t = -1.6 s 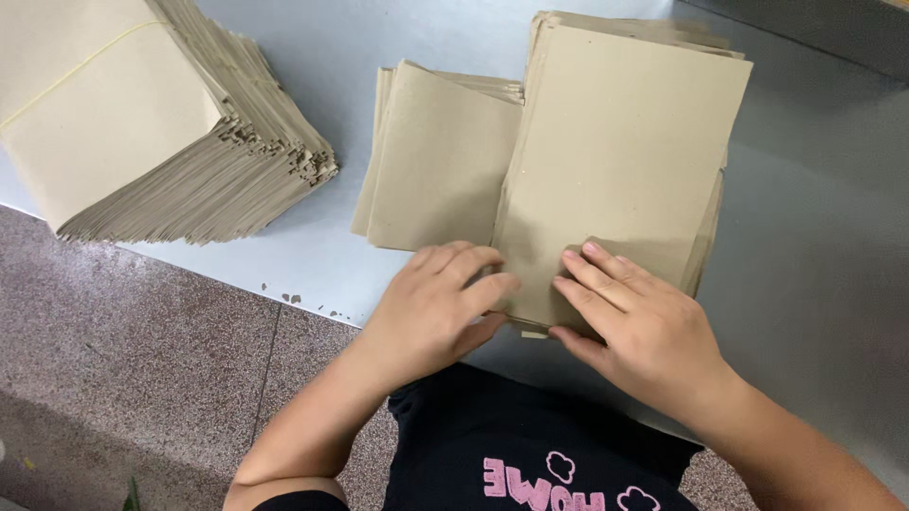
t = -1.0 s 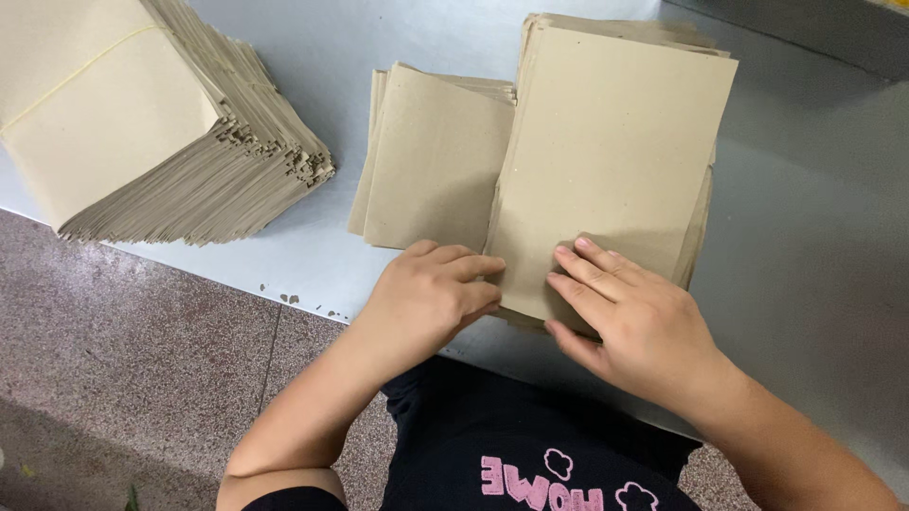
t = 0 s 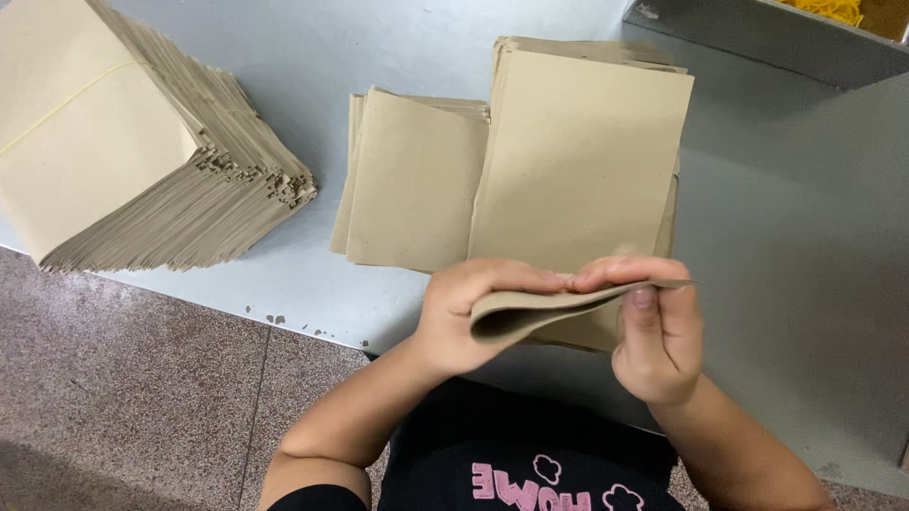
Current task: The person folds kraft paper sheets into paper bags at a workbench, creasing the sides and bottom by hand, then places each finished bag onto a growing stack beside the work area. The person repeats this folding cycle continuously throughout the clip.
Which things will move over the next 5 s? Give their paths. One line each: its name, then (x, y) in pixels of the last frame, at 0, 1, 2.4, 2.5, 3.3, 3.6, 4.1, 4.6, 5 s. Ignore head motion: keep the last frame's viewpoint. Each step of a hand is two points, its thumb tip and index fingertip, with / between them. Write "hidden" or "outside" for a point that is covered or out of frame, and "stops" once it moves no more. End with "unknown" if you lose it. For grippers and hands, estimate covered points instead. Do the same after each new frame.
kraft paper sheet: (575, 305) (583, 354) (418, 183) stops
kraft paper sheet: (579, 192) (579, 192) (579, 192) (579, 192) (586, 190) (586, 189) (589, 313) (573, 279) (578, 359)
left hand: (544, 320)/(549, 283) (509, 375)/(480, 370) (473, 322)/(488, 289) (471, 324)/(488, 288) (475, 320)/(472, 305) (484, 304)/(496, 283) (544, 336)/(554, 291) (510, 279)/(508, 260) (560, 365)/(514, 366)
right hand: (641, 294)/(617, 270) (734, 260)/(715, 285) (537, 333)/(536, 302) (536, 333)/(536, 302) (533, 335)/(528, 299) (531, 334)/(530, 291) (634, 309)/(685, 250) (629, 279)/(628, 248) (606, 286)/(627, 292)

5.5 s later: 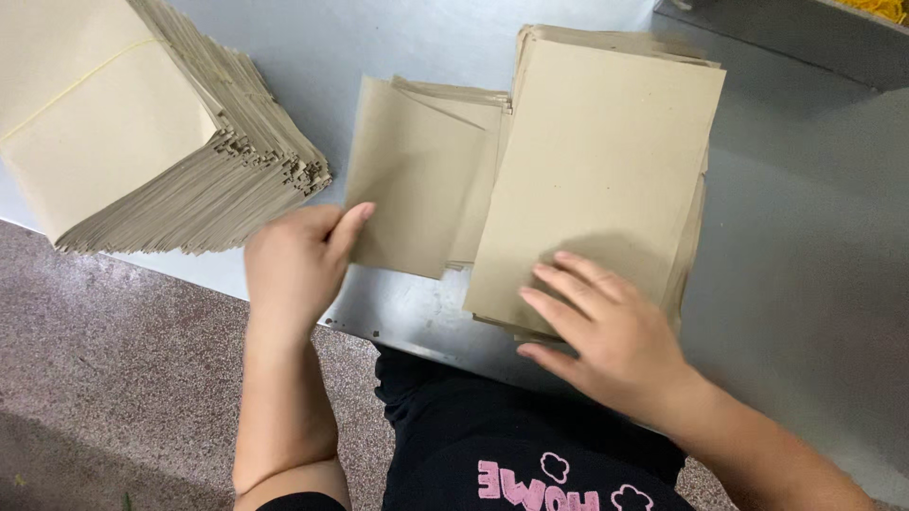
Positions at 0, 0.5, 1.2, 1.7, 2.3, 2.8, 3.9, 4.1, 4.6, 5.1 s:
kraft paper sheet: (596, 192) (596, 192) (596, 192) (596, 192) (602, 188) (570, 296) (585, 279) (580, 284) (597, 355) (427, 191)
left hand: (368, 208)/(337, 232) (492, 318)/(498, 290) (483, 314)/(511, 287) (484, 319)/(501, 294) (466, 316)/(476, 298) (529, 362)/(546, 265) (550, 299)/(535, 273) (531, 304)/(523, 289) (538, 370)/(501, 377) (372, 222)/(346, 243)
right hand: (529, 347)/(532, 290) (556, 316)/(553, 292) (555, 339)/(551, 290) (555, 334)/(553, 288) (543, 339)/(549, 289) (616, 307)/(653, 263) (622, 278)/(621, 258) (648, 289)/(671, 247) (646, 281)/(653, 292) (545, 339)/(548, 283)

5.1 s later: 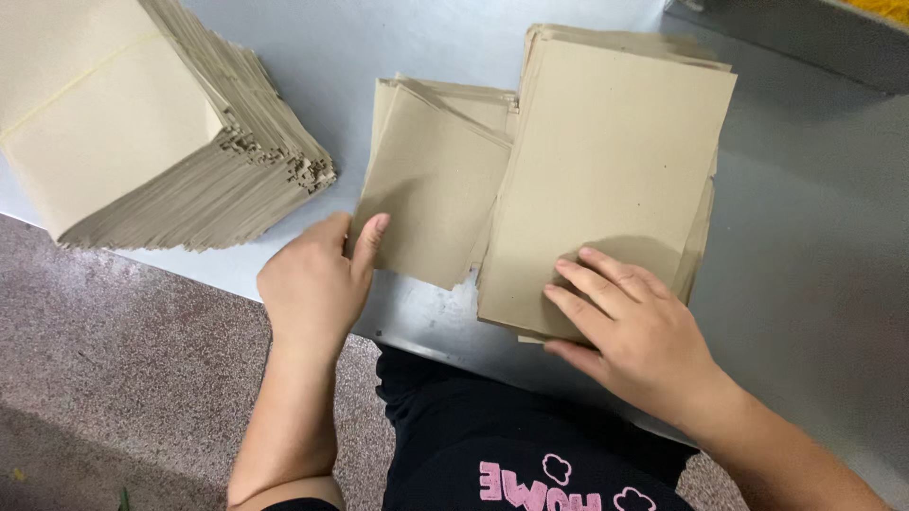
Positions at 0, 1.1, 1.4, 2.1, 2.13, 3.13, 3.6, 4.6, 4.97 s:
kraft paper sheet: (432, 190) (436, 213) (436, 213) (436, 213) (436, 213) (436, 213) hidden hidden hidden
kraft paper sheet: (604, 194) (604, 194) (604, 194) (574, 288) (573, 291) (610, 357) (432, 191) stops
left hand: (376, 220)/(349, 241) (502, 340)/(534, 289) (496, 323)/(534, 288) (551, 328)/(560, 253) (554, 324)/(563, 259) (556, 378)/(498, 378) (382, 232)/(350, 272) (498, 319)/(537, 283) (502, 326)/(517, 290)
right hand: (548, 340)/(552, 284) (560, 337)/(553, 280) (557, 340)/(553, 282) (668, 302)/(675, 269) (671, 300)/(686, 258) (661, 290)/(672, 298) (545, 350)/(549, 299) (557, 336)/(548, 287) (562, 329)/(551, 288)

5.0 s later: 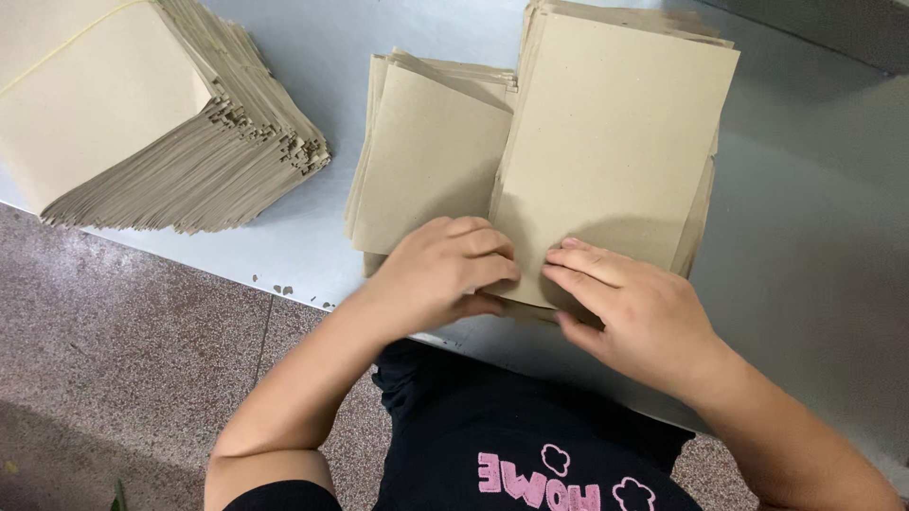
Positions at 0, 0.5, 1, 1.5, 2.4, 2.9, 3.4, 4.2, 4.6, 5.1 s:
kraft paper sheet: (614, 170) (615, 164) (609, 284) (588, 267) (439, 160) (421, 174) (421, 174) (421, 174) (421, 174) hidden
kraft paper sheet: hidden hidden (611, 173) (611, 173) (611, 173) (611, 173) (558, 218) (585, 273) (593, 350) (430, 173)
left hand: (499, 311)/(514, 275) (519, 281)/(523, 250) (569, 312)/(578, 269) (520, 254)/(516, 239) (358, 215)/(356, 240) (485, 304)/(488, 269) (550, 334)/(509, 168) (520, 263)/(508, 259) (579, 354)/(523, 363) (369, 235)/(355, 272)
right hand: (560, 314)/(548, 273) (567, 301)/(568, 259) (666, 284)/(733, 190) (638, 273)/(636, 233) (588, 276)/(616, 251) (553, 323)/(559, 283) (612, 325)/(606, 309) (642, 264)/(632, 241) (609, 282)/(630, 290) (588, 280)/(612, 245)

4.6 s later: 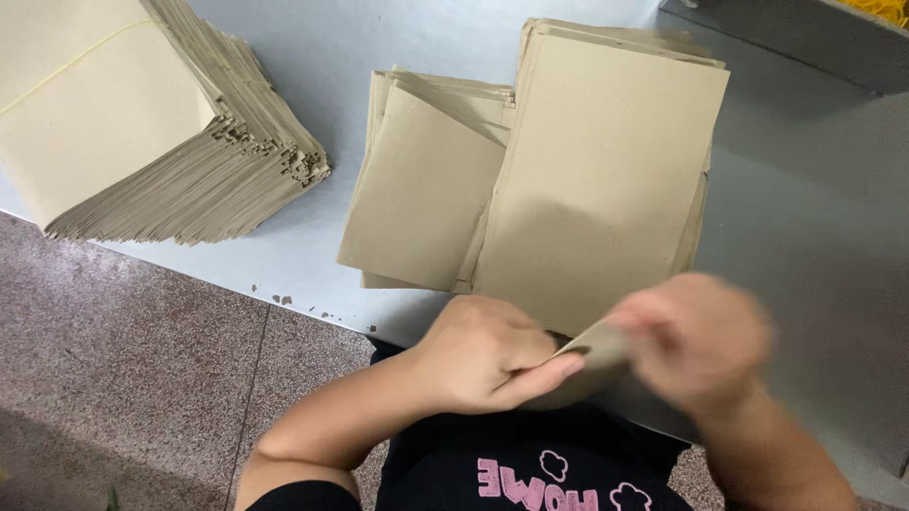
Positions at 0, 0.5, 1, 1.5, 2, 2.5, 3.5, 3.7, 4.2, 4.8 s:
kraft paper sheet: (589, 362) (430, 186) (420, 191) stops
kraft paper sheet: (602, 189) (602, 189) (602, 189) (556, 269) (585, 286) (585, 280) (553, 359) (609, 330) (613, 234) (572, 201)
kraft paper sheet: hidden hidden hidden (571, 323) (590, 293) (588, 283) (556, 362) (612, 333) (616, 234) (583, 201)
left hand: (576, 366)/(520, 374) (369, 246)/(354, 282) (486, 331)/(488, 284) (562, 355)/(565, 217) (577, 307)/(551, 245) (528, 271)/(531, 254) (580, 333)/(545, 340) (541, 348)/(491, 357) (481, 246)/(496, 279) (585, 325)/(578, 268)
right hand: (606, 294)/(626, 302) (584, 292)/(609, 257) (545, 327)/(542, 290) (650, 299)/(652, 287) (646, 280)/(636, 246) (650, 275)/(632, 253) (591, 280)/(607, 279) (688, 237)/(694, 248) (702, 281)/(679, 233) (598, 314)/(607, 275)

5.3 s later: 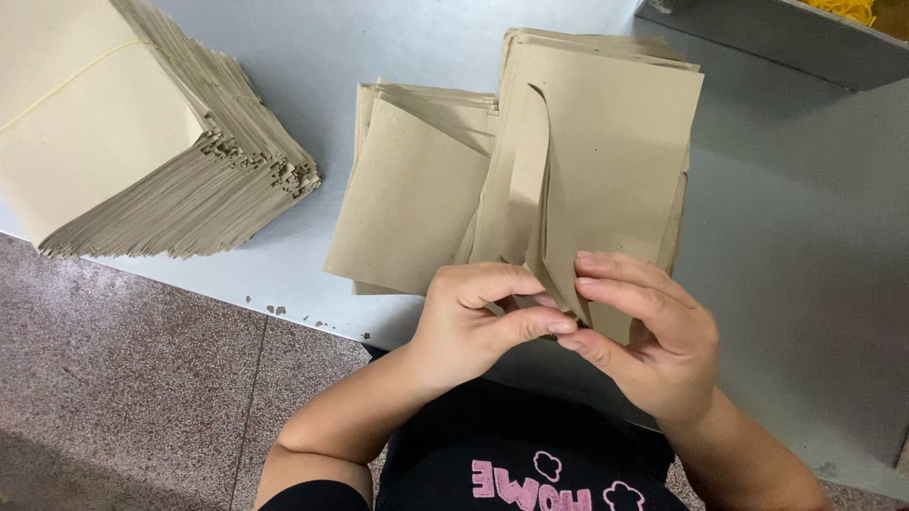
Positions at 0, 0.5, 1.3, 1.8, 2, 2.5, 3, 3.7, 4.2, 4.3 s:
kraft paper sheet: (533, 213) (521, 235) (498, 271) (391, 186) (353, 242) (421, 186) stops
kraft paper sheet: (547, 220) (588, 257) (611, 258) (581, 208) (589, 190) (616, 155) (604, 172) (603, 172) (602, 173) (608, 180)
left hand: (557, 320)/(558, 304) (546, 317)/(543, 309) (511, 316)/(504, 215) (304, 220)/(282, 177) (263, 226)/(278, 202) (354, 129)/(372, 59) (484, 333)/(505, 301) (479, 329)/(488, 303) (504, 313)/(523, 296) (508, 313)/(528, 293)
right hand: (563, 337)/(584, 285) (597, 309)/(605, 287) (685, 234)/(681, 207) (701, 135)/(699, 115) (701, 104)/(698, 79) (546, 253)/(575, 174) (555, 302)/(560, 256) (559, 335)/(561, 277) (571, 325)/(558, 279) (565, 341)/(555, 277)

